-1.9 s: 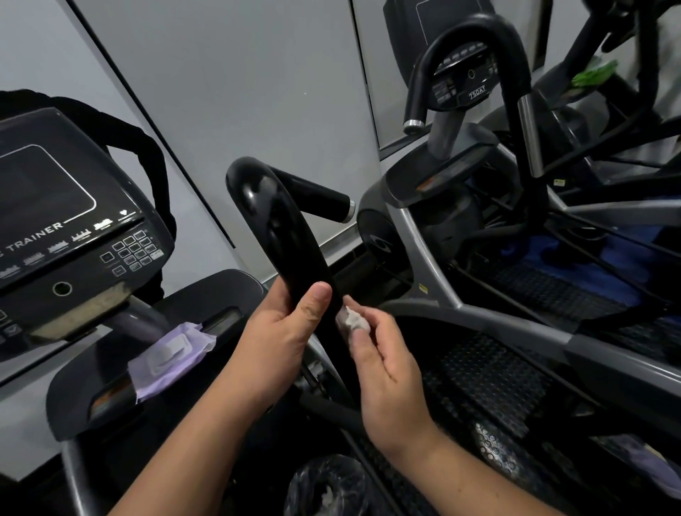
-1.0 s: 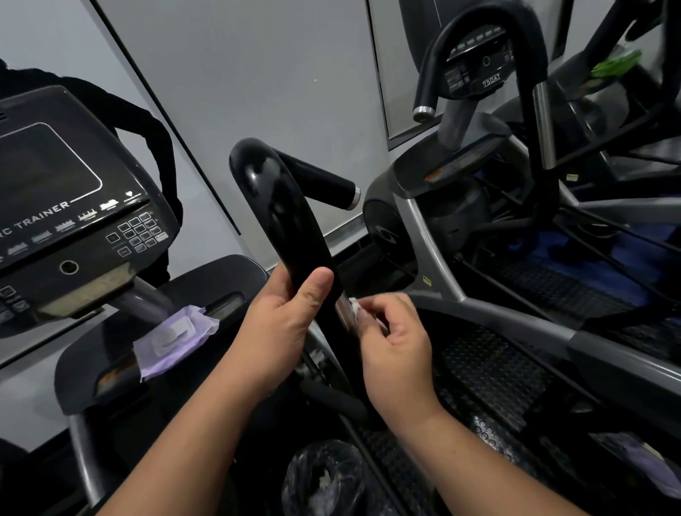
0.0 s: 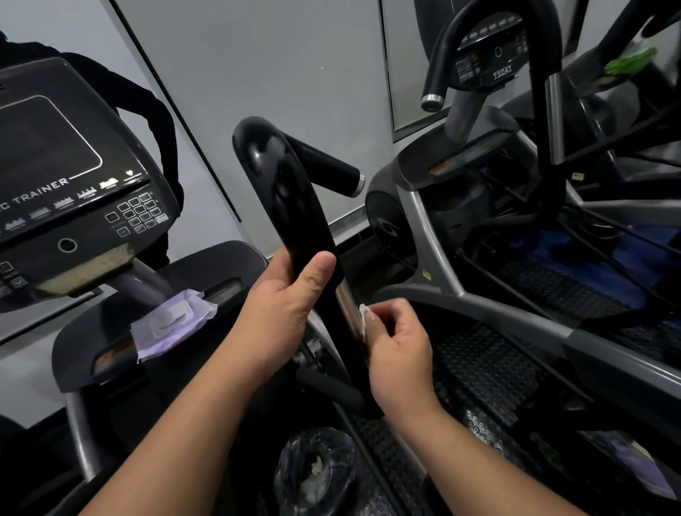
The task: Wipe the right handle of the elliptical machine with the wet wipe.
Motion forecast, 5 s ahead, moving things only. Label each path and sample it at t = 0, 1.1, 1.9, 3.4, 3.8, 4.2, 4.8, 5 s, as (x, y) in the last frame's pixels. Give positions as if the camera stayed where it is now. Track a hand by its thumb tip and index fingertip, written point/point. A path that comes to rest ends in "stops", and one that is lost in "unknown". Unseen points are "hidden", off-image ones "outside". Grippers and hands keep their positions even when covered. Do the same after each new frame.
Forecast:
crumpled white wet wipe: (363, 314) (353, 291) hidden (328, 291) (340, 317) (340, 328) (338, 338) (346, 340)
left hand: (333, 252)/(330, 241) (332, 255)/(334, 244) (331, 248)/(328, 238) (330, 298)/(328, 292) (337, 324)/(337, 321) (340, 323)/(339, 324) (337, 326)/(332, 334) (345, 329)/(340, 336)
right hand: (365, 308)/(362, 316) (358, 288)/(349, 287) (324, 275)/(317, 277) (352, 301)/(338, 286) (362, 310)/(345, 292) (367, 319)/(351, 298) (373, 313)/(352, 301) (372, 314)/(352, 301)

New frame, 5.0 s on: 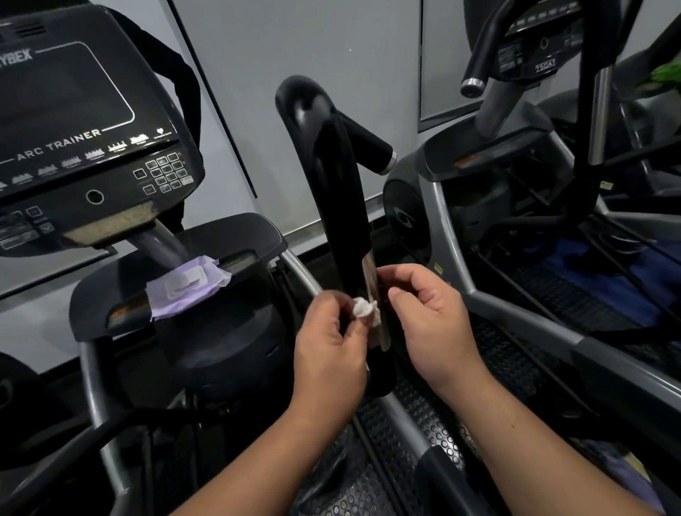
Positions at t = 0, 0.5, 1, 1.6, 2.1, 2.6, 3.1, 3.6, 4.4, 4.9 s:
crumpled white wet wipe: (366, 312) (359, 308) (358, 320) (373, 336) (376, 355) (393, 342) (395, 351) (395, 358) (395, 370) (389, 381)
left hand: (366, 302)/(361, 307) (355, 302)/(351, 307) (355, 319)/(349, 320) (375, 341)/(369, 347) (399, 289)/(364, 266) (391, 294)/(373, 282) (391, 294)/(373, 280) (392, 295)/(376, 277) stops
right hand: (393, 290)/(375, 276) (393, 291)/(373, 275) (394, 293)/(375, 275) (377, 371)/(373, 338) (381, 355)/(386, 353) (394, 346)/(394, 344) (388, 350)/(386, 346) (384, 355)/(374, 350) (396, 368)/(398, 364) (392, 376)/(396, 376)

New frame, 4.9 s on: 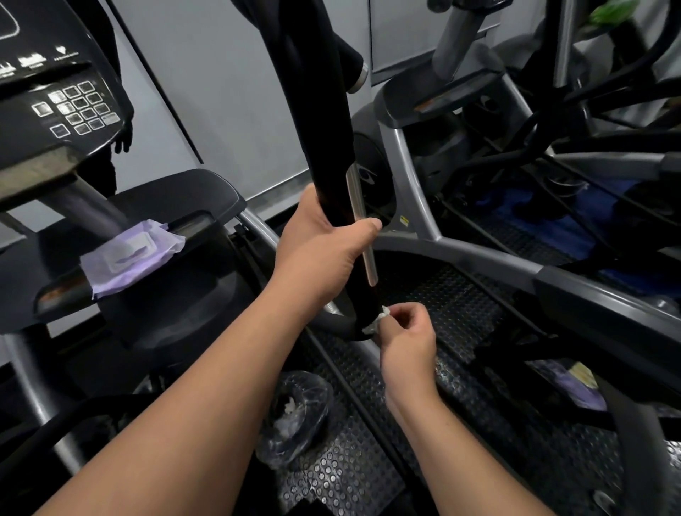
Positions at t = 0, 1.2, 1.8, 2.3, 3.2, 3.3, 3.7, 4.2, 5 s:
crumpled white wet wipe: (378, 319) (346, 303) (341, 289) (345, 297) (369, 325) (372, 309) (373, 326) (381, 308) (387, 298)
left hand: (380, 218)/(359, 194) (328, 199)/(340, 218) (347, 296)/(343, 295) (350, 302)/(349, 287) (358, 318)/(356, 323) (360, 307)/(355, 311) (360, 323)/(355, 324) (372, 326)/(370, 329) (346, 325)/(351, 322)
right hand: (381, 314)/(386, 312) (364, 284)/(357, 278) (363, 236)/(349, 236) (347, 241)/(346, 238) (345, 238)/(343, 237) (345, 239)/(343, 237) (361, 245)/(350, 237) (383, 328)/(375, 317) (380, 307)/(370, 296)

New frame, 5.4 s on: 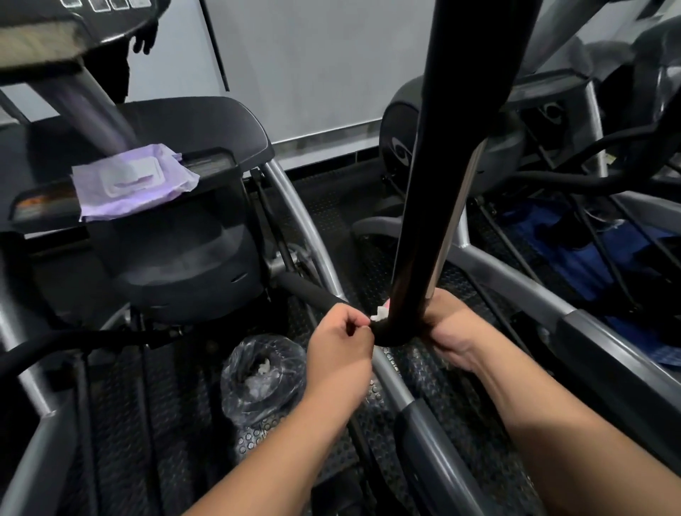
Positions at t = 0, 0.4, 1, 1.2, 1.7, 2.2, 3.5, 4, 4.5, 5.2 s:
crumpled white wet wipe: (381, 313) (380, 307) (370, 322) (369, 320) (372, 315) (369, 310) (374, 310) (362, 306) (339, 306) (327, 316)
left hand: (359, 334)/(371, 330) (371, 305)/(384, 300) (363, 326)/(370, 327) (359, 328)/(377, 323) (360, 319)/(381, 317) (355, 309)/(373, 309) (359, 310)/(376, 304) (346, 300)/(365, 297) (336, 305)/(339, 304) (323, 321)/(318, 307)
right hand: (383, 317)/(382, 312) (380, 314)/(375, 305) (391, 317)/(398, 293) (387, 309)/(401, 295) (382, 301)/(396, 292) (380, 300)/(395, 290) (379, 302)/(396, 288) (381, 307)/(392, 293) (382, 305)/(390, 284) (384, 305)/(393, 287)

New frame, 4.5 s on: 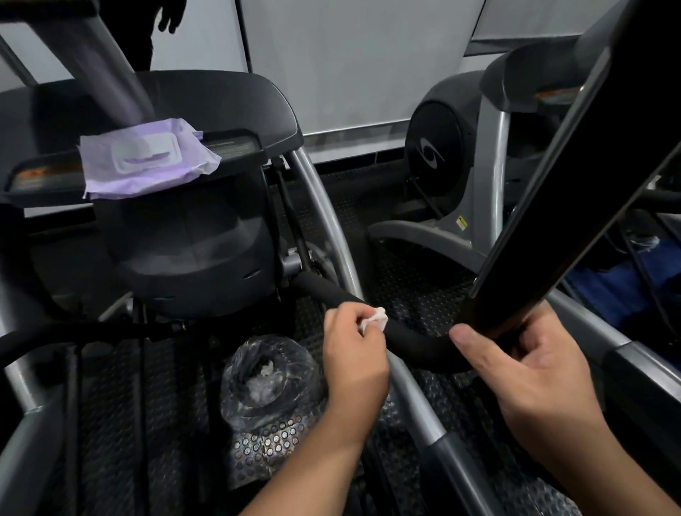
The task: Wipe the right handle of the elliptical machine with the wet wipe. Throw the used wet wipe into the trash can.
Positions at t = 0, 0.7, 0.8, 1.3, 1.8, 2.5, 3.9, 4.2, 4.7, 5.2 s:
crumpled white wet wipe: (375, 320) (355, 329) (360, 330) (378, 309) (372, 303) (344, 304) (316, 293) (260, 309) (268, 379) (258, 389)
left hand: (370, 318)/(376, 318) (350, 334)/(345, 318) (350, 323)/(351, 321) (366, 305)/(382, 300) (360, 290)/(382, 295) (339, 307)/(343, 303) (318, 295)/(324, 289) (260, 316)/(261, 316) (227, 391)/(230, 393) (227, 389)/(228, 390)
right hand: (461, 335)/(470, 306) (462, 334)/(472, 310) (458, 328)/(472, 308) (448, 326)/(472, 308) (449, 325)/(473, 310) (451, 322)/(469, 308) (297, 399)/(286, 354) (256, 336)/(249, 292) (272, 380)/(266, 379) (265, 383)/(264, 380)

